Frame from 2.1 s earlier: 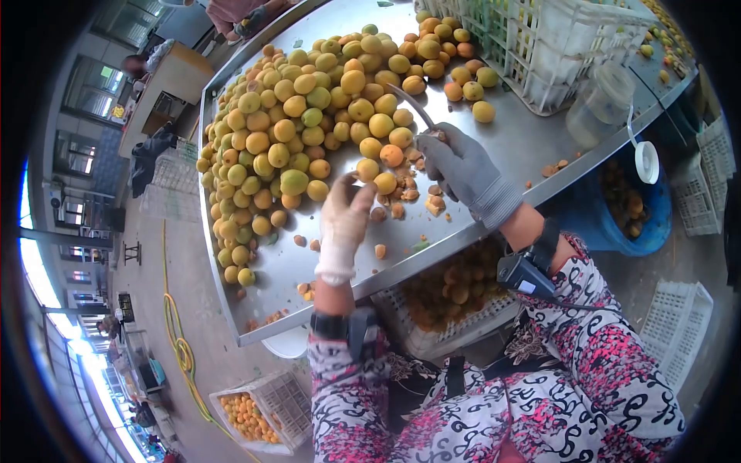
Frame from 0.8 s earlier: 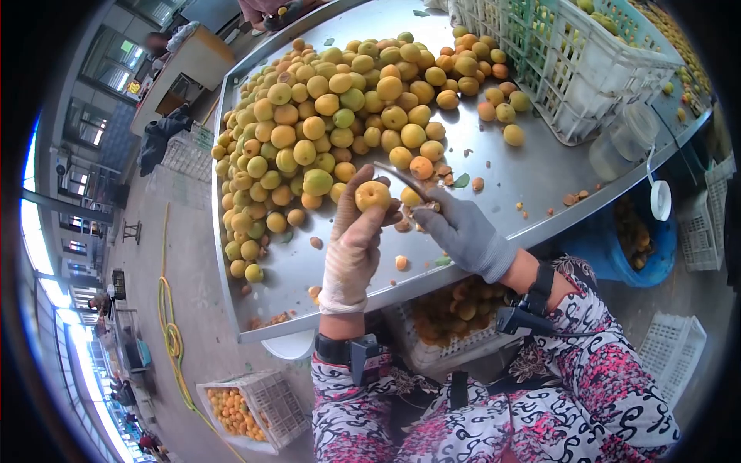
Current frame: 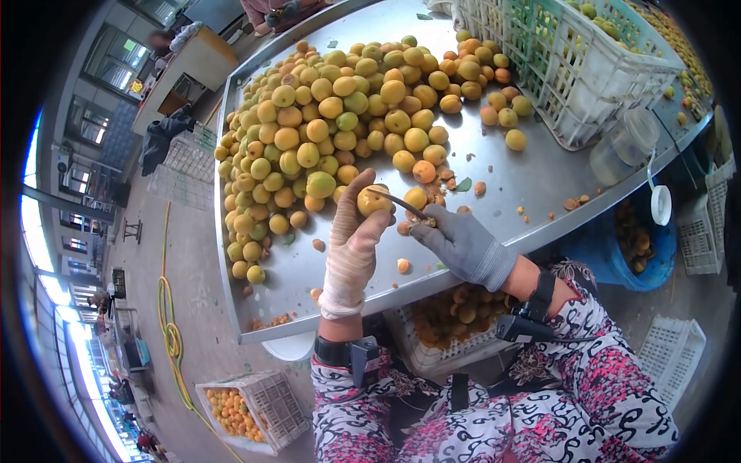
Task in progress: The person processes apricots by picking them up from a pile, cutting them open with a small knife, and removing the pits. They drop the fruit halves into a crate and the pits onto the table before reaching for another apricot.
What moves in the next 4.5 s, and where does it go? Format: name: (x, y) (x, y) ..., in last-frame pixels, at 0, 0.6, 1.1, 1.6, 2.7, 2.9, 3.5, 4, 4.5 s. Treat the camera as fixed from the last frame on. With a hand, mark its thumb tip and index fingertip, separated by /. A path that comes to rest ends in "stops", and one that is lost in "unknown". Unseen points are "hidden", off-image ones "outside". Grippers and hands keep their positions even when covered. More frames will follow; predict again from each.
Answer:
small curved knife: (412, 210) (413, 205) (422, 200) (420, 202) (411, 213) (408, 212) (411, 220) (438, 172) (439, 167)
yellow-orange apricot: (374, 201) (380, 192) (384, 189) (386, 192) (388, 198) (372, 196) (342, 201) (429, 215) (430, 214)
left hand: (382, 211)/(373, 176) (364, 194)/(382, 175) (381, 187)/(384, 167) (378, 185)/(388, 168) (367, 185)/(378, 174) (353, 185)/(371, 178) (321, 192)/(341, 186) (441, 222)/(425, 188) (454, 216)/(425, 182)
right hand: (414, 230)/(425, 228) (407, 222)/(410, 208) (421, 216)/(426, 211) (413, 219)/(422, 221) (406, 233)/(416, 229) (408, 237)/(419, 231) (410, 237)/(420, 244) (426, 186)/(420, 199) (425, 192)/(417, 189)

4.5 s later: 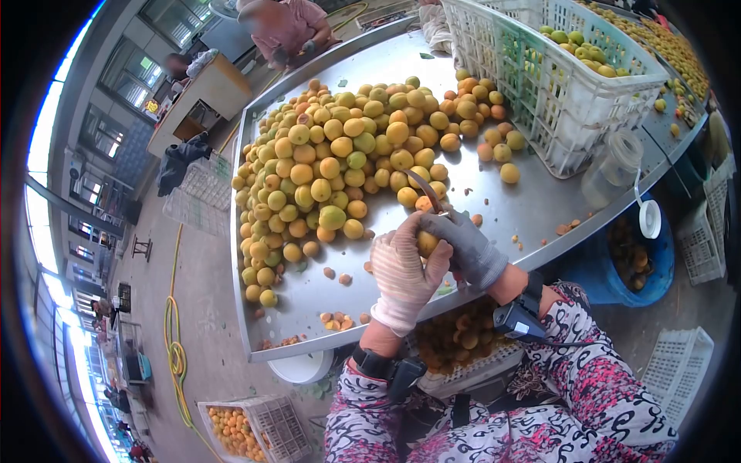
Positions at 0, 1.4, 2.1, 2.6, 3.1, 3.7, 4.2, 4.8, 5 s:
small curved knife: (434, 201) (464, 183) (460, 183) (514, 173) (511, 168) (417, 236) (427, 233) (460, 177) (460, 179)
yellow-orange apricot: (426, 242) (433, 270) (431, 247) (452, 256) (451, 270) (419, 261) (394, 254) hidden hidden
left hand: (446, 243)/(421, 214) (427, 253)/(446, 257) (428, 241)/(436, 233) (440, 228)/(456, 232) (437, 241)/(454, 248) (407, 224)/(427, 232) (380, 233)/(401, 234) (429, 275)/(432, 252) (400, 242)/(393, 227)
right hand: (421, 223)/(415, 221) (462, 180)/(451, 209) (438, 197)/(439, 206) (484, 165)/(489, 195) (489, 160)/(492, 199) (412, 250)/(420, 236) (420, 259)/(424, 242) (453, 193)/(451, 202) (452, 191)/(450, 201)

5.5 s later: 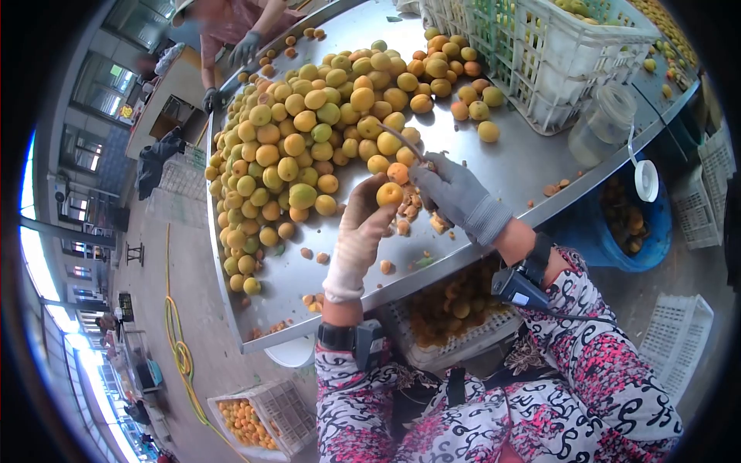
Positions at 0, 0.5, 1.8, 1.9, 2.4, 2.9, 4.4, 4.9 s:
small curved knife: (417, 154) (402, 173) (396, 183) (380, 202) (379, 214) stops
yellow-orange apricot: (390, 196) (372, 210) (340, 214) (341, 213) (342, 211) (343, 200) (357, 198) (358, 198)
left hand: (393, 203)/(386, 179) (381, 220)/(367, 182) (328, 213)/(347, 192) (319, 211)/(349, 190) (322, 207)/(346, 188) (341, 201)/(347, 178) (342, 192)/(360, 180) (341, 191)/(360, 179)
right hand: (409, 173)/(414, 179) (401, 190)/(395, 198) (396, 189)/(404, 185) (380, 219)/(385, 214) (377, 233)/(382, 225) (374, 227)/(381, 220) (377, 226)/(381, 200) (374, 227)/(377, 208)

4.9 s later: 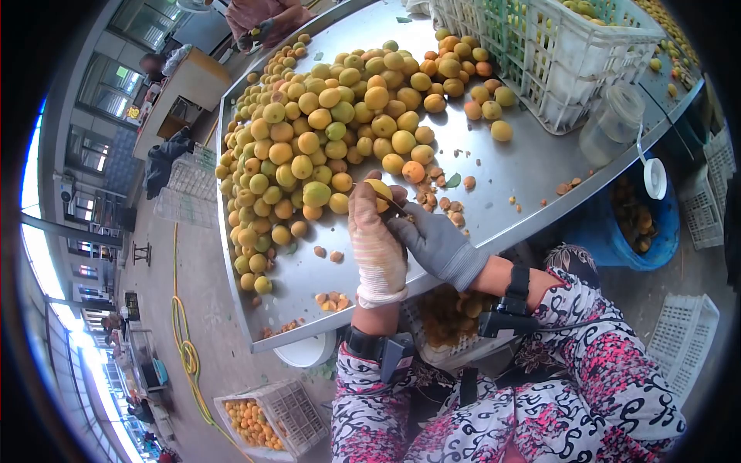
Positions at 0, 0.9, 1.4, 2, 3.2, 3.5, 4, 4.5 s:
small curved knife: (399, 210) (419, 228) (508, 127) (501, 125) (416, 217) (434, 186) (447, 139) (446, 146)
yellow-orange apricot: (376, 194) (387, 212) (454, 224) (457, 238) (416, 233) (406, 232) hidden hidden
yellow-green apricot: (393, 163) (393, 163) (393, 163) (393, 163) (393, 163) (393, 163) (394, 164) (375, 190)
left hand: (361, 187)/(378, 177) (368, 202)/(398, 187) (443, 206)/(461, 203) (444, 206)/(464, 220) (409, 211)/(421, 213) (397, 214)/(414, 212) (395, 180)/(394, 147) (378, 196)/(377, 176)
right hand: (393, 224)/(394, 205) (433, 254)/(420, 242) (472, 124)/(461, 132) (482, 117)/(490, 161) (412, 235)/(411, 213) (423, 203)/(432, 182) (441, 156)/(442, 155) (442, 168)/(439, 171)

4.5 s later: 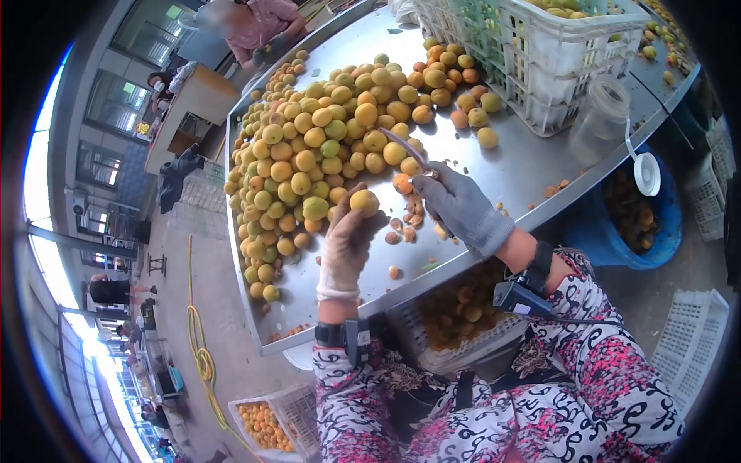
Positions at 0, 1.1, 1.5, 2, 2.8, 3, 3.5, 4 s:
small curved knife: (419, 161) (393, 200) (416, 168) (391, 212) (392, 211) (391, 221) (384, 227) (392, 217)
yellow-green apricot: (364, 204) (382, 224) (360, 216) (361, 207) (360, 206) (365, 208) (363, 211) (363, 205)
left hand: (363, 210)/(363, 191) (365, 220)/(392, 209) (358, 214)/(360, 197) (342, 210)/(363, 190) (344, 209)/(363, 186) (347, 209)/(366, 189) (339, 214)/(377, 193) (340, 206)/(375, 193)
right hand: (414, 182)/(416, 184) (390, 216)/(401, 216) (413, 185)/(428, 181) (389, 228)/(396, 222) (385, 228)/(396, 235) (385, 233)/(393, 239) (381, 242)/(393, 232) (390, 233)/(398, 220)

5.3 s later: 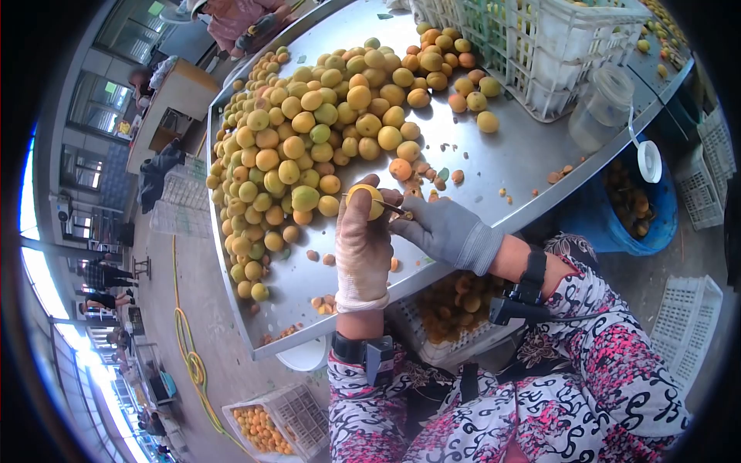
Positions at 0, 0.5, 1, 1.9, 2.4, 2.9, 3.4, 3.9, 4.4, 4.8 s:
small curved knife: (396, 210) (389, 217) (385, 225) (431, 201) (425, 179) (447, 144) (450, 136) (412, 188) (463, 121) (485, 118)
yellow-green apricot: (366, 201) (362, 209) (366, 212) (398, 217) (403, 200) (425, 163) (428, 164) (404, 225) (406, 223) (438, 222)
left hand: (351, 196)/(375, 180) (337, 194)/(370, 187) (351, 198)/(366, 188) (417, 214)/(396, 187) (402, 214)/(395, 175) (396, 235)/(409, 200) (495, 318)/(493, 271) (368, 206)/(424, 209) (381, 201)/(424, 201) (418, 197)/(445, 200)
right hand: (395, 229)/(389, 198) (385, 232)/(395, 215) (381, 237)/(389, 240) (408, 200)/(413, 211) (412, 176)/(411, 202) (438, 140)/(433, 171) (441, 141)/(432, 167) (399, 209)/(408, 214) (441, 134)/(444, 157) (444, 122)/(447, 140)

